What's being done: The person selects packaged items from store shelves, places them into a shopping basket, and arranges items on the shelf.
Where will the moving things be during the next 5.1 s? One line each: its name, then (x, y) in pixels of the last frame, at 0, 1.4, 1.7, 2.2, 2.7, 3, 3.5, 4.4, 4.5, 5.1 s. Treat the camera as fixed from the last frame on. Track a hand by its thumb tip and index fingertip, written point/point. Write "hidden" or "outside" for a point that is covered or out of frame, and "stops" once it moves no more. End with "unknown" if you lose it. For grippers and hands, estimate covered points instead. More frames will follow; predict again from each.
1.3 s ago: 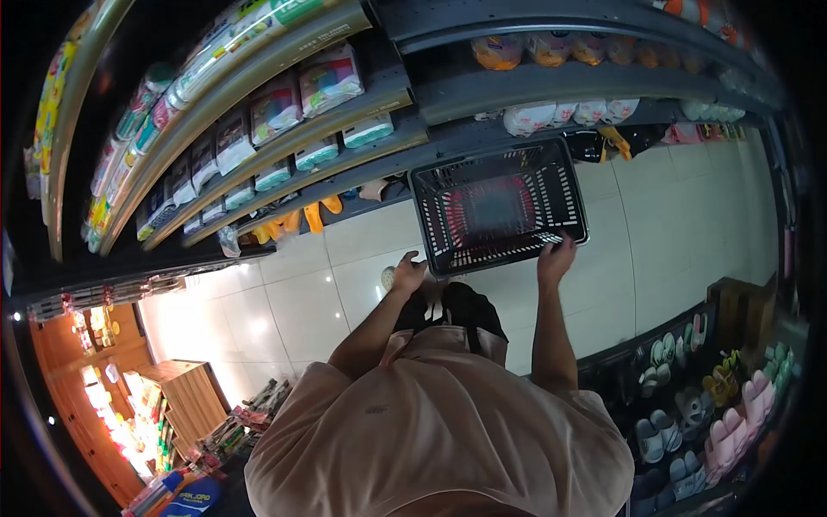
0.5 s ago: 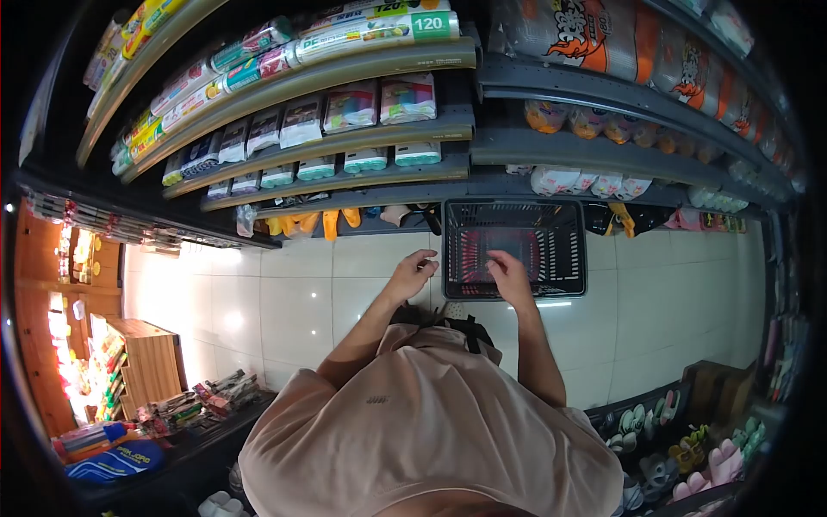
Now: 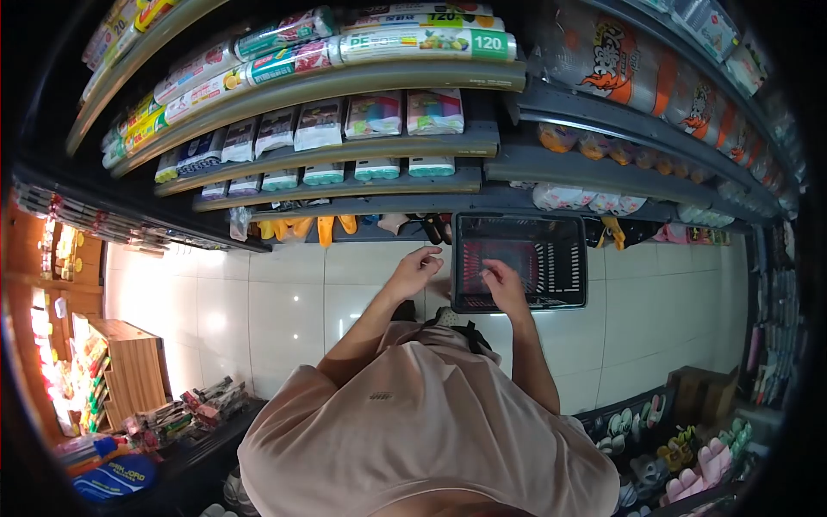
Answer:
pink packs of multicolored bag rolls: (433, 112) (417, 114) (381, 127) (371, 126) (373, 127) (377, 137) (380, 186) (387, 192) (387, 193) (378, 189)
white packs of purple bag rolls: (278, 132) (278, 132) (278, 132) (278, 132) (278, 132) (278, 132) (278, 132) (329, 136) (334, 136) (283, 144)
left hand: (440, 263)/(440, 252) (327, 210)/(333, 204) (328, 206)/(333, 200) (334, 204)/(341, 197) (333, 205)/(340, 198) (330, 189)/(339, 183) (363, 184)/(369, 165) (330, 115)/(322, 99) (329, 116)/(322, 100) (268, 105)/(262, 96)
right hand: (485, 272)/(483, 264) (424, 90)/(433, 92) (381, 104)/(405, 93) (365, 103)/(384, 101) (372, 103)/(381, 104) (378, 131)/(390, 117) (375, 187)/(405, 165) (383, 196)/(411, 172) (384, 196)/(412, 172) (373, 191)/(400, 169)

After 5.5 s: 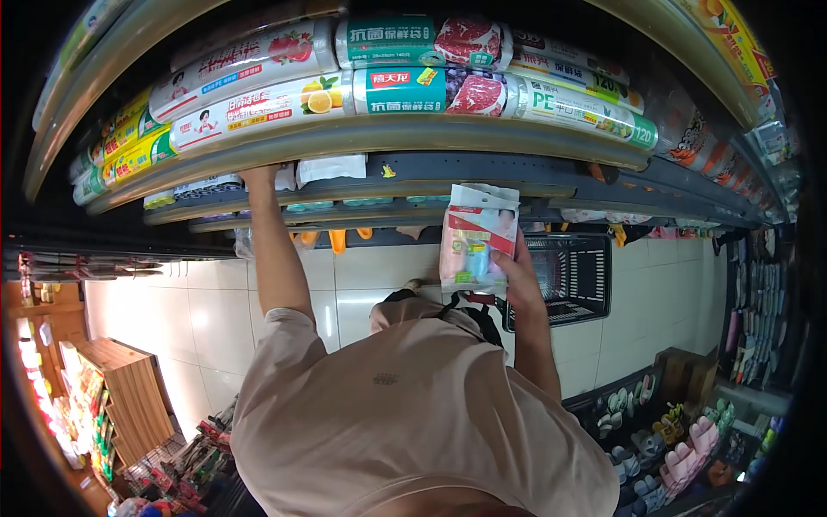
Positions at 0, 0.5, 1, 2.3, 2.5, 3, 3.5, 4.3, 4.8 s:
pink packs of multicolored bag rolls: (478, 242) (474, 239) (473, 242) (405, 166) (405, 168) (426, 188) (541, 269) (616, 354) (611, 339)
white packs of purple bag rolls: (314, 171) (310, 174) (309, 172) (332, 169) (333, 175) (348, 195) (452, 241) (545, 321) (553, 311)
left hand: (277, 139)/(263, 126) (272, 143)/(260, 130) (261, 138)/(255, 131) (298, 126)/(308, 122) (299, 134)/(312, 135) (314, 156)/(338, 150) (425, 214)/(454, 215) (532, 296)/(574, 295) (547, 281)/(580, 285)
right hand: (493, 253)/(504, 220) (489, 251)/(500, 219) (488, 253)/(497, 221) (418, 128)/(407, 130) (417, 132)/(409, 133) (444, 170)/(438, 152) (560, 285)/(556, 254) (631, 368)/(622, 336) (630, 354)/(614, 329)

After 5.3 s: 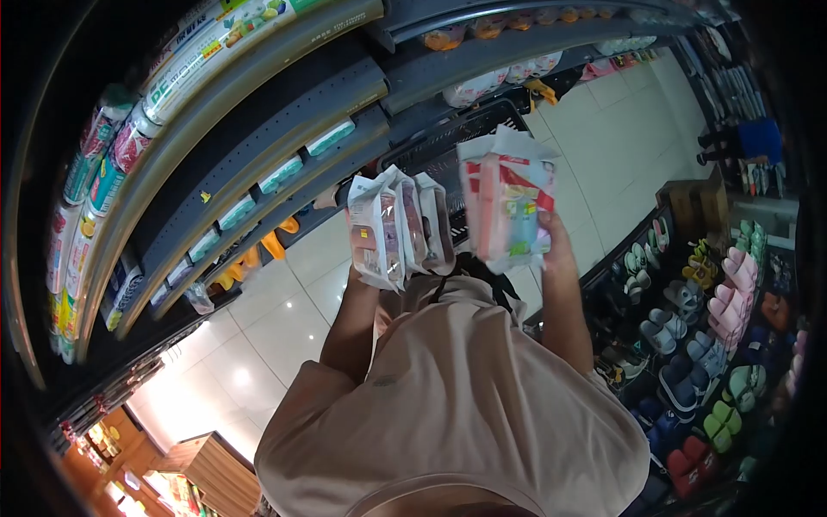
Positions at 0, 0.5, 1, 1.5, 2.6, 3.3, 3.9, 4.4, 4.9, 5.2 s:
pink packs of multicolored bag rolls: (508, 202) (510, 163) (476, 164) (481, 156) hidden hidden (501, 150) stops
white packs of purple bag rolls: (397, 227) (423, 235) (456, 239) (471, 208) (479, 159) (476, 161) (476, 158) (491, 158) stops
left hand: (343, 210)/(387, 195) (367, 237)/(402, 208) (420, 249)/(444, 224) (429, 206)/(455, 189) (457, 150)/(464, 152) (456, 152)/(468, 154) (454, 152)/(463, 153) (470, 153)/(474, 158) (477, 164)/(467, 171) (475, 185)/(465, 187)
right hand: (536, 217)/(523, 188) (516, 165)/(513, 150) (484, 160)/(478, 159) (488, 158)/(488, 153) (499, 138)/(497, 153) (494, 139)/(486, 153) (536, 121)/(542, 105) (528, 140)/(528, 128) (538, 148)/(543, 134) (543, 148)/(545, 132)

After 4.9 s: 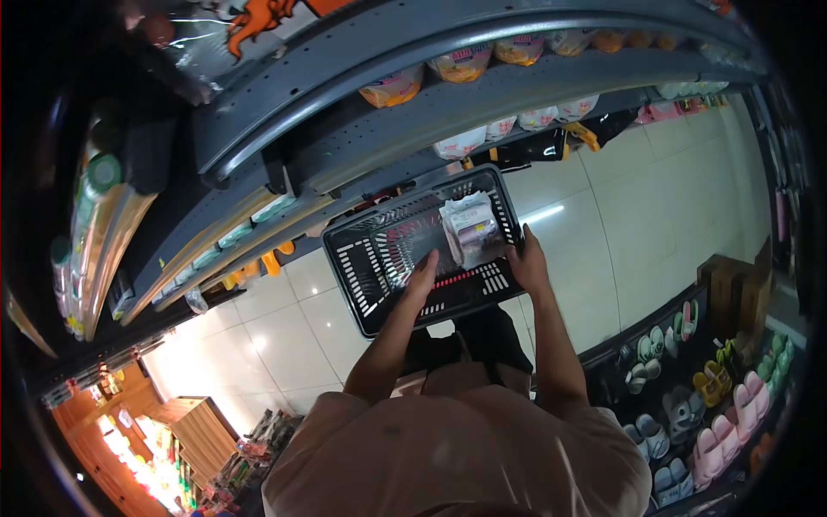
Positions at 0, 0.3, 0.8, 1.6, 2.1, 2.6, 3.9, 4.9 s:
left hand: (434, 252)/(431, 251) (409, 290)/(406, 283) (386, 352)/(374, 333) (290, 435)/(282, 420) (265, 452)/(260, 441) (239, 431)/(237, 422) (124, 346)/(124, 342) (108, 307)/(109, 301)
right hand: (511, 249)/(527, 226) (508, 257)/(521, 232) (436, 315)/(439, 290) (297, 430)/(289, 410) (262, 445)/(254, 428) (231, 416)/(224, 402) (116, 305)/(120, 287) (112, 304)/(114, 297)

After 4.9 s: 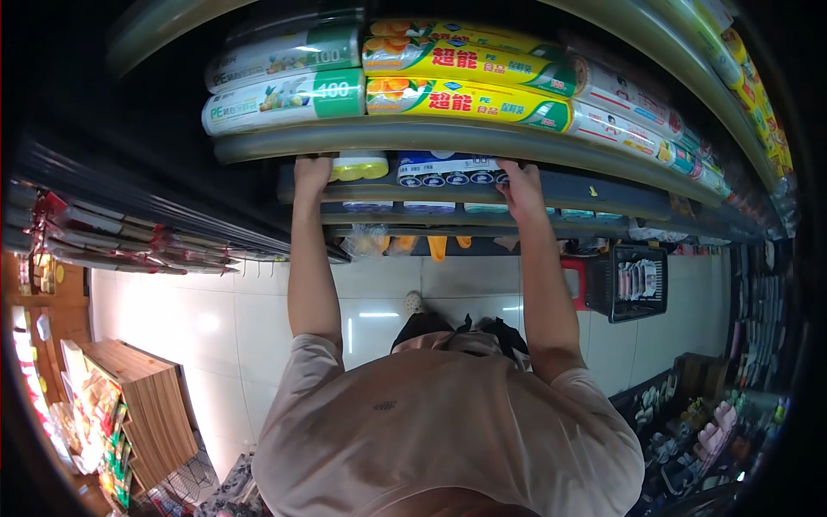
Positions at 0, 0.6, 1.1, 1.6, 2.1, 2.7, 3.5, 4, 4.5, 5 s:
blue pack of trash bag rolls: (451, 169) (598, 299) (642, 389) (644, 415) (673, 360) (668, 294) (641, 276) (644, 278) (645, 273) (633, 273)
white pack with yellow flowers: (357, 165) (478, 259) (591, 329) (625, 341) (632, 300) (627, 282) (625, 314) (633, 308) stops
left hand: (336, 144)/(322, 138) (457, 269)/(456, 257) (585, 333)/(577, 321) (624, 338)/(616, 331) (632, 295)/(624, 290) (626, 280)/(616, 275) (626, 319)/(615, 317) (633, 312)/(623, 310) stops
right hand: (501, 159)/(503, 154) (626, 302)/(629, 283) (646, 398)/(651, 388) (639, 430)/(639, 427) (667, 376)/(666, 376) (659, 301)/(661, 298) (633, 283)/(631, 279) (630, 289)/(629, 283) (631, 280)/(630, 270) (615, 288)/(614, 285)

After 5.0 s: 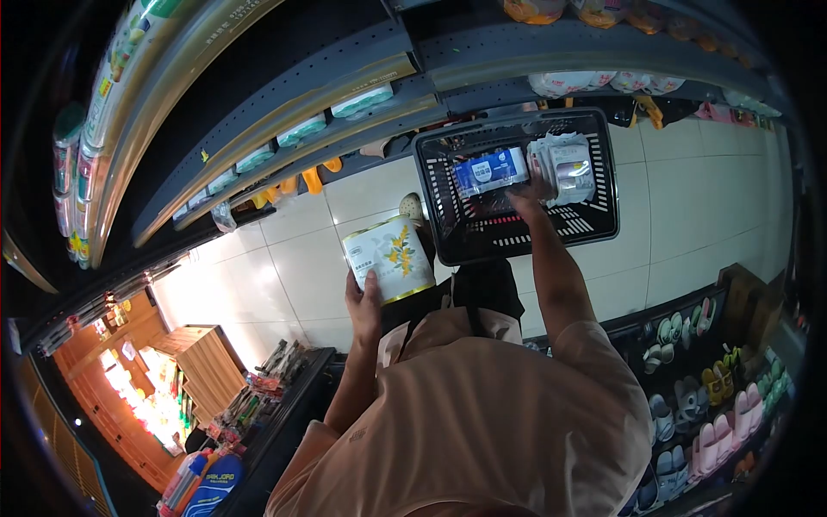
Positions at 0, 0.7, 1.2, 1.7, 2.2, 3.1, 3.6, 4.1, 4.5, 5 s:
blue pack of trash bag rolls: (490, 172) (475, 161) stops
white pack with yellow flowers: (388, 260) (466, 207) (497, 171) (511, 170) (504, 187) (518, 189) stops
left hand: (371, 272)/(365, 261) (448, 233)/(434, 217) (445, 252)/(443, 242) (455, 264)/(449, 236) (456, 271)/(447, 237) (460, 269)/(446, 239) (439, 253)/(428, 230) (374, 224)/(365, 207) (292, 177)/(289, 170) (283, 114)/(279, 107)
right hand: (503, 192)/(509, 184) (483, 213)/(479, 200) (508, 171)/(515, 160) (470, 173)/(467, 156) (480, 184)/(482, 159) (487, 190)/(480, 174) (485, 210)/(491, 184) (451, 221)/(458, 200) (388, 222)/(396, 203) (395, 241)/(406, 225)

